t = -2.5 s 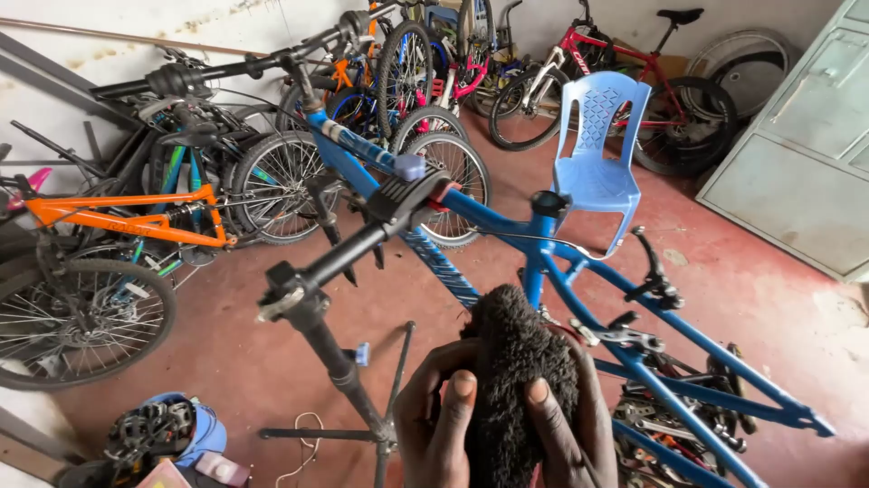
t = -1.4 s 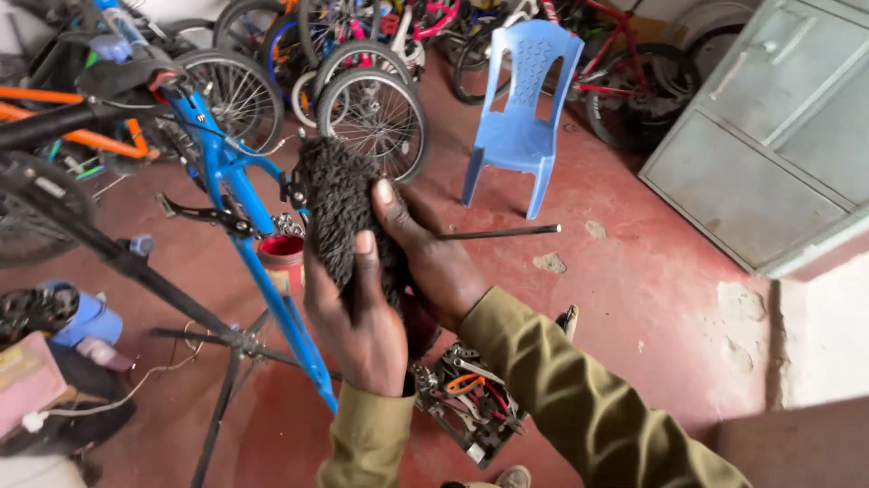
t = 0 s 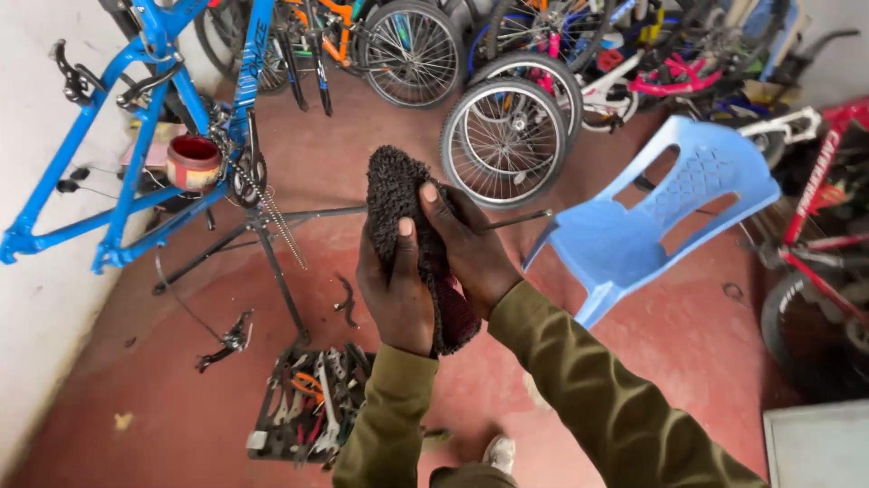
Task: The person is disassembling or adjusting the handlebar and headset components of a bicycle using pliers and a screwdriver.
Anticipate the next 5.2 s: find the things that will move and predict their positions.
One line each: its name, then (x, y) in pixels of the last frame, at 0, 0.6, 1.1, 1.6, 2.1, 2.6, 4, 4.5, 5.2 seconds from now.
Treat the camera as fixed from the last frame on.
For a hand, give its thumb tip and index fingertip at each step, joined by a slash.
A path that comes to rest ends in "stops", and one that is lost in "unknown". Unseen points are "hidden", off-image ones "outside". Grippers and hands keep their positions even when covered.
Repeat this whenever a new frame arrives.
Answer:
black and maroon fluffy cloth: (411, 237) (488, 88) (478, 20) outside outside outside outside outside (309, 9)
teal T-handle hex wrench: (500, 224) (542, 65) outside outside outside outside outside outside outside
left hand: (444, 243)/(412, 218) (502, 82)/(470, 80) (480, 15)/(456, 19) outside outside outside outside outside outside
right hand: (411, 180)/(400, 183) (498, 20)/(474, 53) outside outside outside outside outside outside outside

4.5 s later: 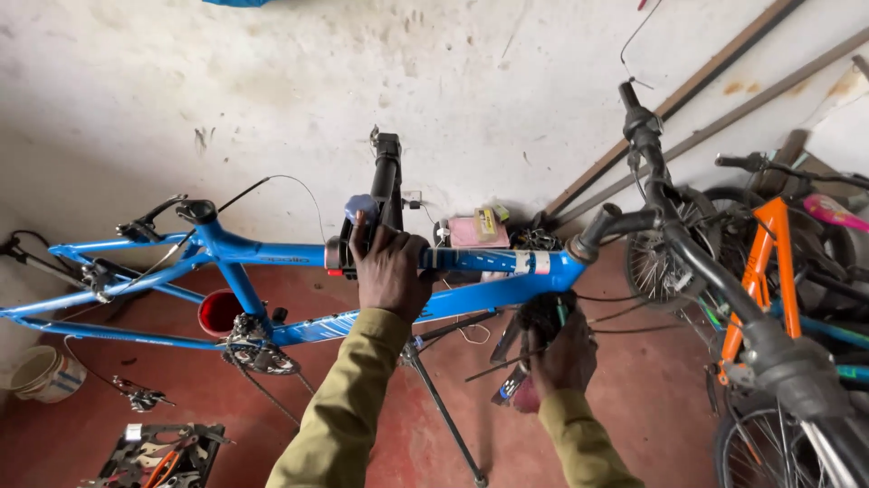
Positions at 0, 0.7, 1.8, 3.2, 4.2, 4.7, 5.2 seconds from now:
black and maroon fluffy cloth: (538, 339) (562, 355) (404, 400) (375, 245) (351, 241) stops
teal T-handle hex wrench: (527, 357) (601, 329) (499, 398) (386, 269) (332, 451) outside outside
left hand: (439, 277)/(424, 250) (437, 278)/(422, 252) (334, 377)/(378, 353) (365, 227)/(333, 175) (314, 440)/(337, 413) outside outside
right hand: (530, 326)/(574, 306) (588, 335)/(600, 343) (427, 372)/(407, 364) (391, 280)/(410, 214) (343, 419)/(334, 399) outside outside

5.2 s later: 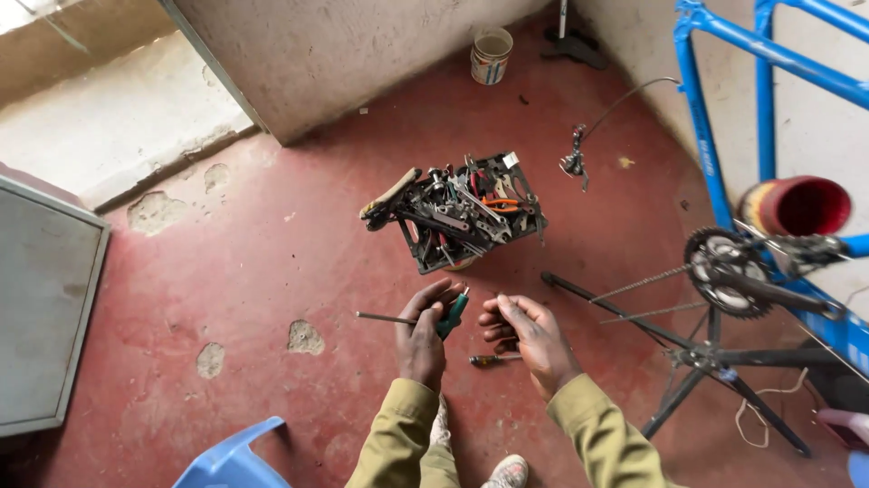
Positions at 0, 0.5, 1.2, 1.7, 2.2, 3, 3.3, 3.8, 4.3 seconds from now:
teal T-handle hex wrench: (432, 320) (439, 284) (448, 270) (449, 258) (484, 220) outside outside hidden hidden
red folding hex key set: hidden (439, 231) (439, 231) (450, 227) (494, 183) outside outside hidden hidden
left hand: (438, 309)/(450, 282) (444, 280)/(438, 247) (448, 260)/(441, 236) (445, 242)/(444, 224) (492, 206)/(504, 163) outside unknown
right hand: (499, 297)/(485, 305) (454, 249)/(450, 243) (448, 246)/(451, 242) (447, 226)/(447, 233) (495, 204)/(489, 202) outside unknown

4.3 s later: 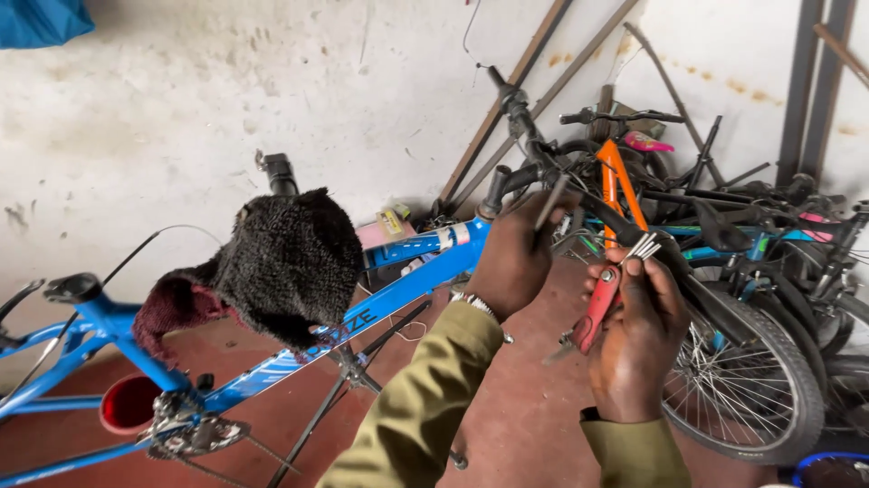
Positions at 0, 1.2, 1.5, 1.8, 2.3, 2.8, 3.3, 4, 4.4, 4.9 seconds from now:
teal T-handle hex wrench: (549, 206) (600, 131) (580, 112) (575, 84) (580, 168) (598, 167) (585, 164) (572, 169) (566, 183) (561, 186)
red folding hex key set: (597, 306) (635, 188) (624, 163) (610, 141) (611, 129) (599, 126) (593, 133) (636, 154) (625, 165) (612, 158)
black handlebar of the blue bicycle: (550, 169) (499, 144) (485, 139) (486, 131) (505, 122) (505, 122) (505, 122) (504, 124) (497, 126) (495, 128)
left hand: (558, 208)/(578, 200) (569, 138)/(567, 139) (548, 123)/(541, 111) (544, 102)/(538, 92) (595, 101)/(582, 107) (601, 102)/(598, 108) (590, 107)/(584, 105) (563, 88)/(565, 112) (556, 95)/(561, 114) (552, 101)/(562, 112)
right hand: (635, 265)/(616, 263) (633, 158)/(631, 157) (605, 125)/(604, 123) (587, 108)/(586, 104) (598, 94)/(593, 94) (588, 107)/(585, 100) (641, 85)/(625, 119) (610, 127)/(614, 144) (595, 130)/(601, 142) (590, 124)/(597, 132)

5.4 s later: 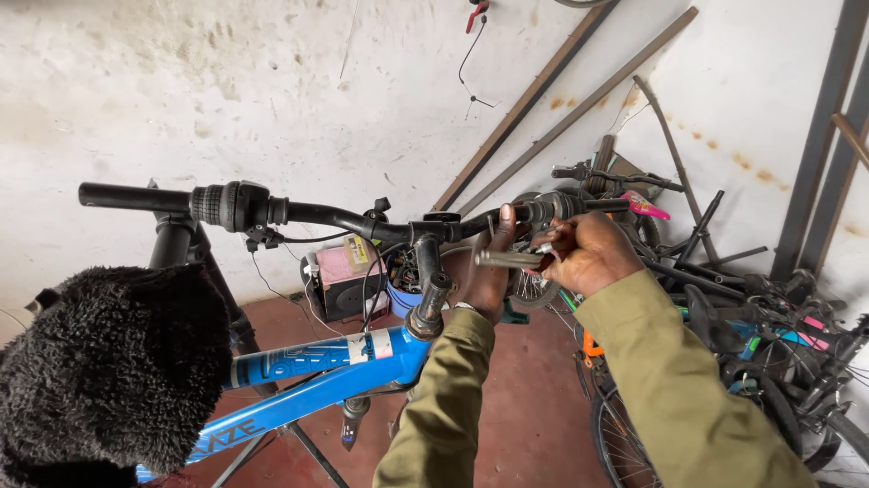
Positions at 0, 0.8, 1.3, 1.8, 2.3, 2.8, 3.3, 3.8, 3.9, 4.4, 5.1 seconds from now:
teal T-handle hex wrench: (512, 314) (506, 317) (520, 320) (510, 328) (501, 327) (502, 328) (511, 333) (513, 340) stops
red folding hex key set: (540, 255) (560, 280) (577, 301) (672, 286) (567, 300) (577, 289) (570, 296) (600, 330) (600, 332) (608, 296) (590, 314)
left hand: (512, 203)/(521, 219) (508, 214)/(520, 215) (535, 201)/(534, 219) (528, 214)/(530, 218) (523, 212)/(521, 209) (524, 209)/(524, 208) (536, 218)/(534, 219) (543, 221)/(547, 225) (549, 220)/(550, 226) (544, 220)/(541, 228) (539, 223)/(548, 225)
right hand: (558, 226)/(557, 224) (550, 230)/(563, 253) (552, 258)/(550, 262) (582, 277)/(588, 262) (548, 245)/(533, 259) (576, 229)/(566, 250) (560, 249)/(570, 261) (581, 279)/(579, 297) (577, 274)/(577, 293) (613, 264)/(593, 270) (581, 260)/(579, 271)

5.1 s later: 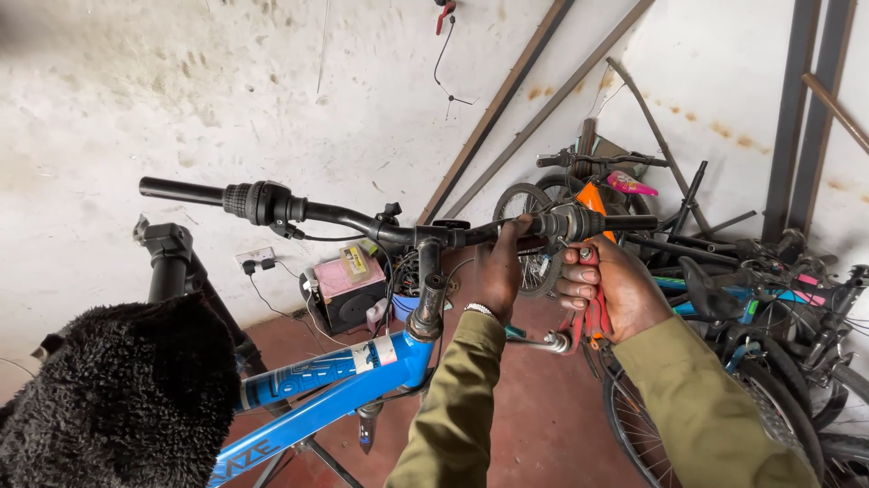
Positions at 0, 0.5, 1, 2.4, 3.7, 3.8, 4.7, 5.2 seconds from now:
teal T-handle hex wrench: (515, 332) (513, 332) (508, 328) (496, 333) (568, 420) (565, 425) (558, 438) (559, 469)
red folding hex key set: (587, 298) (592, 296) (588, 295) (638, 311) (550, 242) (548, 235) (542, 239) (561, 266)
black handlebar of the blue bicycle: (430, 237) (432, 237) (431, 236) (438, 237) (462, 250) (461, 252) (481, 261) (512, 292)
black twist-grip shifter: (576, 224) (576, 224) (576, 224) (576, 224) (634, 311) (633, 317) (751, 420) outside
left hand: (527, 215)/(536, 216) (529, 218)/(536, 214) (527, 219)/(535, 214) (529, 221)/(525, 240) (525, 256)/(548, 297) (524, 261)/(545, 297) (515, 265)/(547, 303) (539, 293)/(561, 316)
right hand: (572, 247)/(571, 258) (577, 245)/(578, 258) (575, 244)/(576, 256) (628, 259)/(608, 276) (610, 340)/(630, 307) (612, 348)/(618, 298) (711, 466)/(750, 451) outside

